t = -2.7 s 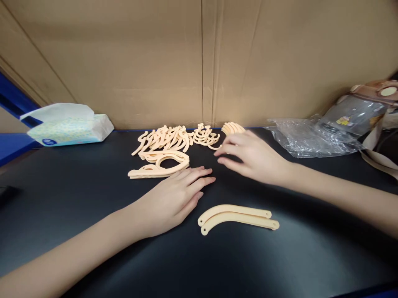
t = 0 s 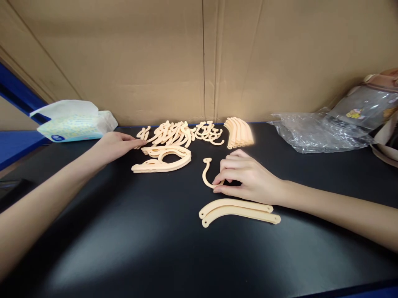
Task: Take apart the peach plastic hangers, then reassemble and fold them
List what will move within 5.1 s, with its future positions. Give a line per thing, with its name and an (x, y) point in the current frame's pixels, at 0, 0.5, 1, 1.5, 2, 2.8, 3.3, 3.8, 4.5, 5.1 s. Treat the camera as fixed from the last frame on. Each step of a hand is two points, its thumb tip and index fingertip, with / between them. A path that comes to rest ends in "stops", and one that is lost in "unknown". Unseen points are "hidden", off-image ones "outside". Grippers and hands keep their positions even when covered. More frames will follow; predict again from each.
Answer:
short peach hanger clip: (142, 136) (132, 131) (143, 113) (206, 159) (212, 164) (211, 165) (217, 165) (248, 168) (244, 169) (238, 169)
short peach hanger clip: hidden hidden (132, 106) (204, 151) (213, 159) (213, 160) (220, 160) (250, 164) (246, 165) (242, 165)
left hand: (149, 142)/(142, 148) (136, 136)/(131, 146) (128, 124)/(132, 133) (184, 162)/(185, 164) (190, 168)/(187, 174) (197, 171)/(190, 169) (199, 171)/(200, 158) (201, 177)/(210, 170) (201, 178)/(207, 173) (203, 186)/(211, 184)
right hand: (214, 190)/(216, 188) (214, 192)/(215, 189) (217, 180)/(215, 180) (220, 157)/(214, 152) (223, 158)/(221, 159) (221, 163)/(223, 155) (222, 161)/(223, 162) (256, 162)/(251, 164) (251, 163)/(245, 160) (252, 157)/(245, 156)

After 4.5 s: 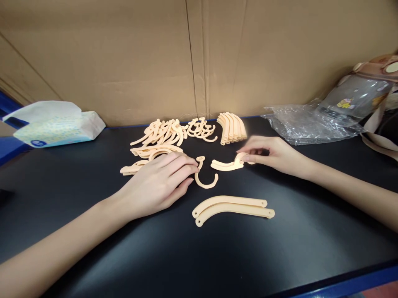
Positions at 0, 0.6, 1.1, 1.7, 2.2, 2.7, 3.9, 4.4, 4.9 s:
peach plastic hanger hook: (197, 176) (198, 174) (201, 171) (213, 183) (214, 177) (212, 166) (232, 151) stops
long peach hanger arm: (234, 209) (234, 209) (234, 209) (234, 209) (234, 209) (234, 209) (234, 209) (238, 224) (178, 182)
short peach hanger clip: (234, 166) (217, 167) stops
short peach hanger clip: (235, 162) (219, 164) stops
left hand: (191, 178)/(197, 172) (193, 186)/(201, 183) (196, 192)/(201, 188) (202, 209)/(210, 202) (192, 190)/(199, 192) (199, 188)/(201, 185) (207, 222)/(198, 222) (202, 188)/(202, 189) (182, 146)/(191, 151)
right hand: (242, 159)/(237, 157) (244, 152)/(237, 152) (243, 165)/(229, 161) (236, 186)/(225, 183) (237, 179)/(226, 182) (238, 181)/(229, 183) (232, 177)/(236, 177) stops

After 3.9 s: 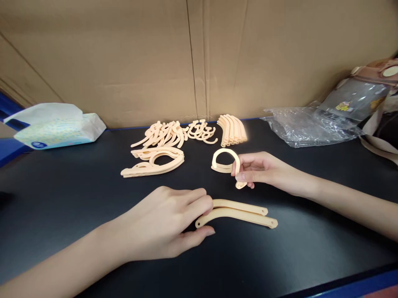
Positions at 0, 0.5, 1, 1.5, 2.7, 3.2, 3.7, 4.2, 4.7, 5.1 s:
long peach hanger arm: (236, 214) (240, 227) (180, 185) (188, 183) (209, 194) (209, 195) (207, 192) (210, 193) stops
left hand: (208, 225)/(200, 225) (204, 191)/(204, 192) (184, 149)/(192, 153) (204, 164)/(204, 175) (215, 200)/(203, 205) (217, 201)/(206, 204) (215, 196)/(204, 201) (217, 198)/(207, 198) (217, 197)/(208, 195) (216, 197)/(210, 194)
right hand: (233, 180)/(238, 180) (233, 181)/(237, 180) (234, 180)/(237, 179) (231, 183)/(235, 182) (226, 172)/(224, 160) (226, 173)/(218, 156) (226, 172)/(224, 157) (225, 174)/(219, 159) (224, 171)/(220, 150) (226, 172)/(218, 143)

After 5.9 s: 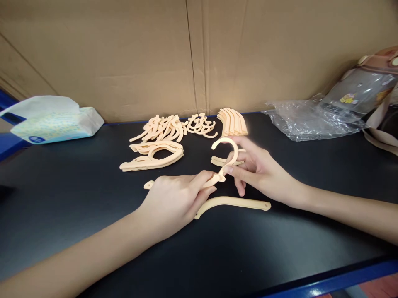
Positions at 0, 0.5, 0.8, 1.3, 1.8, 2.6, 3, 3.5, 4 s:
peach plastic hanger hook: (235, 147) (215, 149) (203, 150) (203, 151) (209, 154) (212, 159) (214, 156) stops
long peach hanger arm: (206, 184) (189, 194) (176, 202) (172, 204) (172, 206) (174, 211) stops
long peach hanger arm: (232, 201) (224, 204) (216, 198) (226, 188) (224, 186) (222, 195) stops
left hand: (211, 187)/(209, 184) (209, 173)/(207, 183) (204, 172)/(203, 181) (205, 170)/(207, 178) (207, 174)/(212, 176) (211, 184)/(212, 190) (212, 182)/(213, 188) (211, 183)/(216, 185) (210, 183)/(215, 188)
right hand: (223, 169)/(219, 145) (218, 219)/(219, 206) (219, 199)/(217, 199) (221, 191)/(227, 191) (221, 188)/(226, 187) (219, 198)/(226, 194) (220, 199)/(231, 198) (221, 199)/(228, 198) (220, 199)/(227, 199)

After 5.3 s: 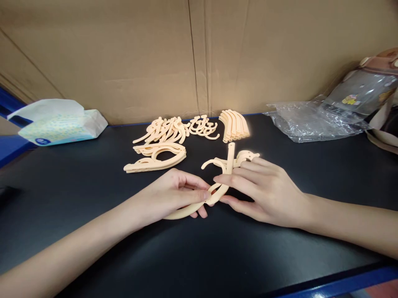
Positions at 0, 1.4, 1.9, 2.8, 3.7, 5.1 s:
peach plastic hanger hook: (219, 163) (235, 180) (238, 179) (239, 182) (231, 178) (227, 160)
long peach hanger arm: (183, 213) (245, 198) (247, 197) (244, 198) (230, 211) (225, 189)
long peach hanger arm: (229, 171) (239, 173) (240, 171) (251, 169) (236, 169) (231, 151)
short peach hanger clip: (238, 164) (238, 164) (236, 162) (227, 176) (208, 177) (204, 176)
left hand: (217, 194)/(219, 202) (212, 202)/(220, 194) (213, 203)/(224, 195) (209, 185)/(220, 173) (208, 183)/(204, 181) (205, 179)/(200, 185)
right hand: (224, 195)/(220, 184) (255, 160)/(258, 159) (259, 162)/(262, 165) (237, 178)/(241, 182) (239, 208)/(239, 212) (231, 189)/(222, 185)

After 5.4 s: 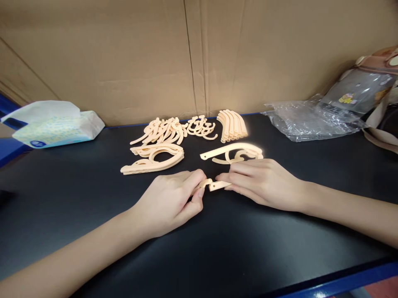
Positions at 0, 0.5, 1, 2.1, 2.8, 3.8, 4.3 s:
peach plastic hanger hook: (228, 157) (229, 159) (229, 163) (227, 166) (226, 165) (222, 161) (222, 165)
long peach hanger arm: (223, 185) (222, 189) (222, 193) (224, 194) (224, 194) (231, 186) (235, 194)
long peach hanger arm: (231, 147) (232, 148) (232, 153) (231, 159) (230, 157) (222, 155) (222, 155)
short peach hanger clip: (202, 185) (203, 190) (205, 195) (207, 196) (203, 200) (169, 195) (151, 193)
left hand: (201, 186)/(198, 195) (217, 200)/(197, 198) (215, 200)/(197, 202) (210, 198)/(192, 203) (215, 205)/(197, 204) (210, 198)/(198, 204) (201, 204)/(200, 207)
right hand: (228, 184)/(219, 180) (229, 187)/(219, 183) (230, 194)/(221, 188) (231, 197)/(219, 192) (230, 195)/(219, 190) (231, 192)/(225, 176) (235, 162)/(227, 164)

